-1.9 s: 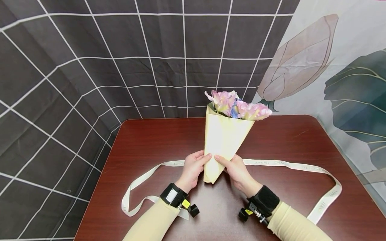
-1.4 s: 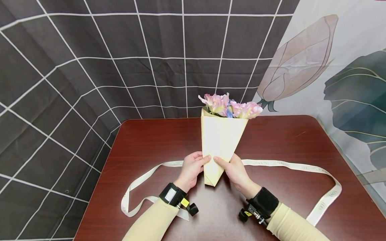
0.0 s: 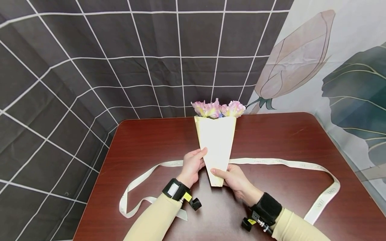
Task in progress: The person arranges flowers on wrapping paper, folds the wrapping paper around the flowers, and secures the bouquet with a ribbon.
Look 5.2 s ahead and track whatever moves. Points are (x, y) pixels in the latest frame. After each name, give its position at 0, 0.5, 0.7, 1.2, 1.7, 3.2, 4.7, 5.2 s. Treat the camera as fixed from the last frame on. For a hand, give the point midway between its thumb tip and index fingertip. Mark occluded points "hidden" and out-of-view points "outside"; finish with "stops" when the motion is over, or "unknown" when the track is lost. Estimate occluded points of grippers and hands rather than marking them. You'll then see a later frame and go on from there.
bouquet of pink flowers in cream paper: (217, 139) (212, 144) (209, 146) (208, 146) (219, 138) (218, 142) (221, 146) (221, 147)
left hand: (210, 149) (200, 140) (196, 137) (194, 136) (205, 148) (212, 145) (229, 163) (229, 165)
right hand: (214, 171) (212, 178) (211, 182) (210, 182) (213, 171) (214, 173) (221, 175) (224, 180)

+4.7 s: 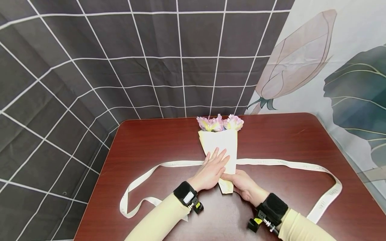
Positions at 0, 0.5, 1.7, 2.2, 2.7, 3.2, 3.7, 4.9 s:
left hand: (230, 163) (230, 166) (234, 170) (234, 175) (233, 174) (227, 171) (194, 156) (159, 167)
right hand: (222, 175) (225, 181) (235, 174) (234, 174) (235, 173) (234, 170) (253, 162) (287, 163)

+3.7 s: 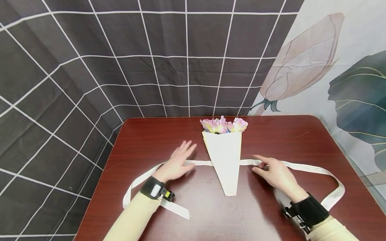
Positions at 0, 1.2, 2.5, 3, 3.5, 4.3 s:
long white printed ribbon: (247, 162) (247, 162) (245, 162) (227, 154) (224, 151) (217, 155)
left hand: (197, 155) (162, 166) (196, 141) (229, 154) (225, 149) (218, 143)
right hand: (256, 163) (290, 164) (249, 139) (220, 153) (223, 158) (218, 151)

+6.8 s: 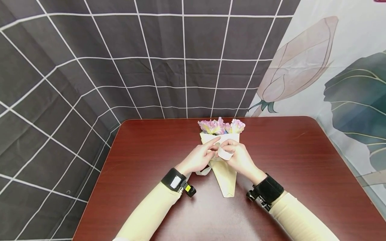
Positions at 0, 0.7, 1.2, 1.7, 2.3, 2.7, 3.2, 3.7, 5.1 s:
long white printed ribbon: (222, 154) (222, 150) (219, 143) (219, 146) (220, 152) (220, 154) (222, 155) (222, 155) (221, 163)
left hand: (220, 145) (220, 143) (216, 141) (209, 141) (205, 147) (199, 145) (192, 150) (185, 152) (167, 154)
right hand: (220, 156) (220, 153) (225, 152) (239, 144) (251, 136) (262, 134) (281, 135) (299, 141) (320, 154)

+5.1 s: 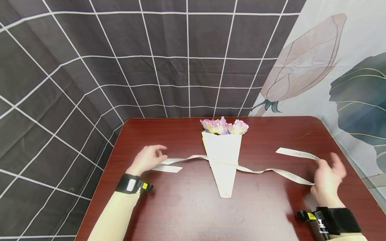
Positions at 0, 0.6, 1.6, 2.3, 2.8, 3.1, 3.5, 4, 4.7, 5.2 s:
left hand: (170, 153) (213, 157) (208, 159) (203, 162) (201, 159) (198, 157) (197, 155) (191, 156) (186, 155) (185, 157)
right hand: (325, 155) (242, 171) (243, 164) (249, 167) (251, 171) (253, 174) (253, 181) (257, 180) (262, 182) (262, 183)

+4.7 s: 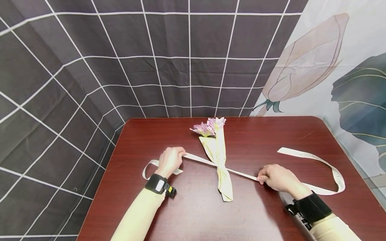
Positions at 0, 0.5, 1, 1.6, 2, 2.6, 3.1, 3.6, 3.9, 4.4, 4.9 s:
left hand: (187, 155) (187, 157) (186, 159) (208, 159) (201, 165) (191, 167) (198, 166) (201, 168) (200, 166) (198, 164) (192, 157)
right hand: (263, 182) (263, 183) (255, 177) (241, 178) (244, 180) (243, 178) (225, 168) (220, 166) (225, 171) (233, 179) (239, 181)

